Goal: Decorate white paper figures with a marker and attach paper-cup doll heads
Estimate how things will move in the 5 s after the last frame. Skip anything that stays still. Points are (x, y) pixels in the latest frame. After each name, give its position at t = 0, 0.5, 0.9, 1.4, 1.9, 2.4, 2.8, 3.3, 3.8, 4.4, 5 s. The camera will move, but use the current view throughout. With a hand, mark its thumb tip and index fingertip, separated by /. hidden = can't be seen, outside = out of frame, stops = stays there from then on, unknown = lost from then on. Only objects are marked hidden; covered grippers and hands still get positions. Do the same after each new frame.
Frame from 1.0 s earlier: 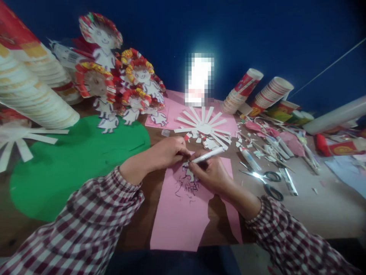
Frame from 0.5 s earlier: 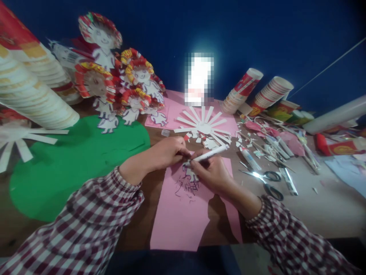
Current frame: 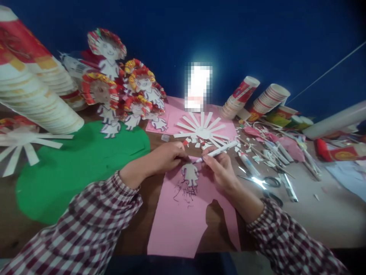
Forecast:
white marker pen: (220, 150) (233, 150) (236, 149) (234, 150) (230, 151) (211, 151) (206, 157) (206, 157) (205, 156) (201, 162) (200, 162)
left hand: (183, 158)/(190, 163) (185, 156)/(189, 158) (188, 193)/(192, 193) (208, 200)/(200, 172) (201, 201)/(193, 177) (202, 209)/(191, 186) (205, 210)/(191, 187) (203, 207)/(191, 187) (204, 208)/(191, 187) stops
right hand: (203, 155)/(204, 157) (215, 151)/(215, 152) (218, 149)/(217, 152) (217, 149)/(215, 153) (213, 152)/(212, 155) (194, 159)/(195, 160) (189, 165)/(190, 165) (190, 164)/(191, 164) (190, 163)/(191, 164) (184, 170)/(185, 170) (184, 170)/(184, 170)

